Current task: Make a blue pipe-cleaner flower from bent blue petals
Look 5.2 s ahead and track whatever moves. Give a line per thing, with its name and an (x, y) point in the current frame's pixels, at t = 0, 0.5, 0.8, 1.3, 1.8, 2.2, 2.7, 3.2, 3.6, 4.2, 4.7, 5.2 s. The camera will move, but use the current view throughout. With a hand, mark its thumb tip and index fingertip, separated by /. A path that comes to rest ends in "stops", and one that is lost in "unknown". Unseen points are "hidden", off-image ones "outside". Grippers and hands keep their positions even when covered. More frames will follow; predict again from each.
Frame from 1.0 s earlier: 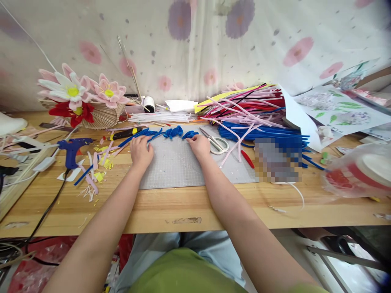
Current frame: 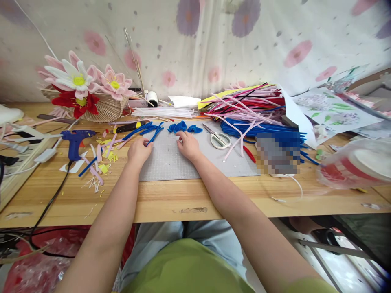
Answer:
blue pipe cleaner: (153, 137) (165, 138) (169, 137) (169, 138) (170, 141) (170, 142) (171, 140) (176, 143) (179, 143) (182, 144) (179, 147) (179, 147)
blue pipe cleaner: (156, 132) (156, 132) (156, 132) (156, 132) (156, 132) (156, 132) (156, 132) (156, 132) (156, 132) (156, 132) (156, 132) (165, 126)
left hand: (152, 143)/(150, 142) (158, 141)/(158, 141) (162, 143)/(164, 142) (175, 146)/(175, 148) (177, 149)/(176, 151) (177, 153)/(176, 152) (177, 151)/(176, 151) (180, 153)/(180, 152) (184, 152)/(182, 150) (182, 152)/(180, 140) (164, 145)/(162, 136) (154, 136)/(152, 127)
right hand: (179, 141)/(175, 135) (177, 138)/(174, 131) (178, 135)/(177, 137) (173, 137)/(177, 139) (169, 141)/(175, 142) (169, 142)/(175, 143) (176, 137)/(175, 137) (176, 136)/(175, 137) (179, 133)/(180, 136) (183, 132)/(184, 135) (190, 139)/(185, 132) (180, 137)/(177, 125)

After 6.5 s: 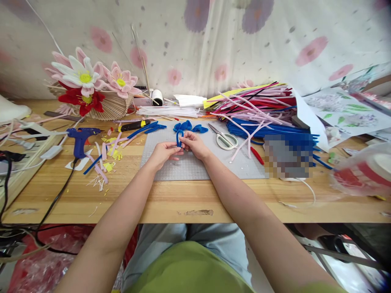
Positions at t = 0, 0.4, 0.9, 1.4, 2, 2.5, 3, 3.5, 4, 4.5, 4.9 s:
blue pipe cleaner: (178, 138) (179, 138) (184, 143) (187, 146) (187, 144) (179, 142) (180, 144) stops
short blue pipe cleaner: hidden hidden hidden hidden hidden (150, 131) (150, 131) (150, 128) (175, 139) (153, 140) (153, 140)
blue pipe cleaner: (139, 131) (139, 131) (139, 131) (139, 131) (139, 131) (139, 131) (139, 131) (139, 131) (139, 131) (142, 130) (144, 122)
left hand: (182, 148)/(183, 145) (183, 149)/(182, 147) (188, 154)/(188, 152) (190, 156)/(187, 154) (188, 154)/(186, 152) (173, 144)/(173, 144) (152, 134)/(150, 131) (151, 131)/(151, 131) (174, 141)/(173, 140) (147, 138)/(145, 137) (134, 135)/(139, 130)
right hand: (179, 138)/(184, 139) (183, 134)/(183, 135) (184, 133)/(179, 136) (185, 135)/(186, 136) (186, 133)/(188, 135) (193, 125)/(192, 128) (202, 125)/(196, 127) (200, 127)/(198, 129) (178, 139)/(177, 133) (182, 137)/(181, 135) (183, 137)/(181, 135)

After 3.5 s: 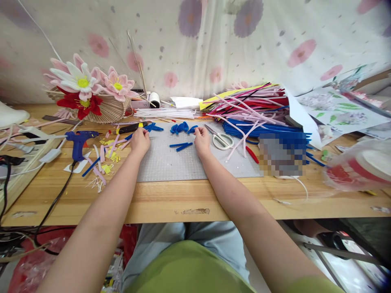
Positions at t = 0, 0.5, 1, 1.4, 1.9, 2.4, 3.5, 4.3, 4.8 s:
short blue pipe cleaner: (147, 130) (171, 140) (150, 142) stops
blue pipe cleaner: (140, 131) (140, 131) (143, 131) (141, 126) (142, 122) (174, 135) (172, 140) (176, 139) (179, 142)
blue pipe cleaner: (129, 137) (129, 137) (140, 132) (142, 125) (136, 129) (134, 133) stops
left hand: (148, 133)/(149, 133) (171, 143)/(170, 141) (145, 139)/(143, 139) (132, 137)/(137, 132) (129, 135)/(133, 131) (167, 142)/(171, 137) (178, 147)/(180, 149) (179, 146)/(179, 149) (182, 149)/(182, 151)
right hand: (197, 128)/(195, 130) (174, 140)/(173, 135) (179, 138)/(178, 136) (180, 138)/(178, 136) (179, 138)/(178, 136) (183, 133)/(180, 126) (173, 143)/(174, 143) (180, 134)/(174, 137) (180, 134)/(181, 137)

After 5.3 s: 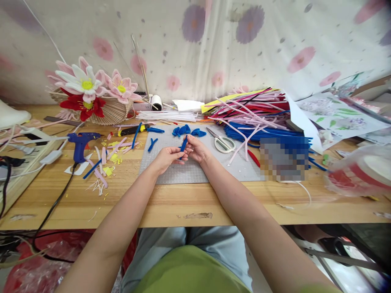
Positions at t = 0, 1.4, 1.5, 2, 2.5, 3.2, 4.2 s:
blue pipe cleaner: (179, 148) (179, 148) (179, 148) (187, 139) (194, 132) (199, 141) (199, 142)
blue pipe cleaner: (184, 144) (186, 144) (185, 144) (182, 145) (181, 143) (177, 140) (174, 139)
left hand: (187, 153)/(186, 153) (186, 153)/(185, 154) (186, 152)/(184, 154) (185, 151)/(182, 154) (174, 148)/(175, 149) (173, 149)/(171, 149) (167, 142)/(165, 143)
right hand: (185, 135)/(185, 139) (187, 133)/(190, 136) (186, 133)/(190, 136) (181, 140)/(183, 140) (194, 138)/(192, 136) (180, 145)/(179, 136) (177, 148)/(175, 147)

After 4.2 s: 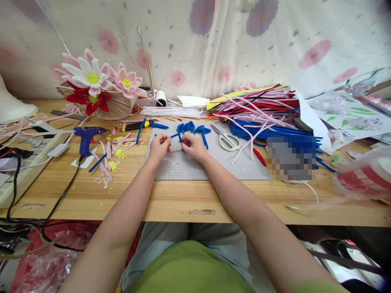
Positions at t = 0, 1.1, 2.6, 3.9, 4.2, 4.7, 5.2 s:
blue pipe cleaner: hidden (184, 147) (181, 143) (189, 140) (189, 140) (185, 140) (175, 153)
blue pipe cleaner: (178, 135) (167, 131) (180, 139) (187, 142) (188, 142) (178, 142) (176, 150)
left hand: (171, 139)/(169, 140) (164, 137)/(160, 137) (176, 147)/(176, 147) (184, 147)/(182, 149) (185, 146)/(182, 148) (181, 139)/(182, 141) (182, 141)/(179, 142)
right hand: (181, 145)/(179, 143) (188, 145)/(187, 145) (180, 138)/(185, 139) (192, 131)/(190, 134) (192, 131)/(191, 133) (185, 131)/(188, 137) (177, 138)/(180, 137)

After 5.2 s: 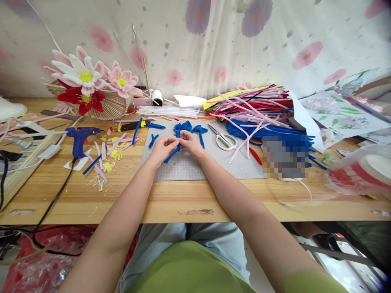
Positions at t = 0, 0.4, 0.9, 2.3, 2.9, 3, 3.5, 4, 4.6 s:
blue pipe cleaner: (172, 154) (175, 156) (173, 152) (180, 144) (180, 140) stops
blue pipe cleaner: (201, 138) (201, 139) (201, 139) (196, 136) (200, 134) (199, 133) (199, 132) (196, 129) (200, 134)
blue pipe cleaner: (173, 151) (174, 152) (169, 143) (177, 146) (178, 136) (177, 136) (181, 141) (182, 140) (178, 141)
left hand: (179, 141)/(176, 142) (178, 145)/(173, 144) (172, 138)/(168, 135) (179, 147)/(182, 142) (177, 144)/(178, 146) (178, 144)/(178, 147) (179, 144)/(182, 147) (182, 142)/(183, 143) (179, 141)/(181, 143)
right hand: (174, 138)/(176, 137) (173, 140)/(181, 139) (177, 136)/(181, 136) (181, 133)/(185, 138) (178, 138)/(181, 140) (178, 137)/(181, 138) (180, 132)/(187, 137) (181, 131)/(188, 135) (180, 132)/(183, 133)

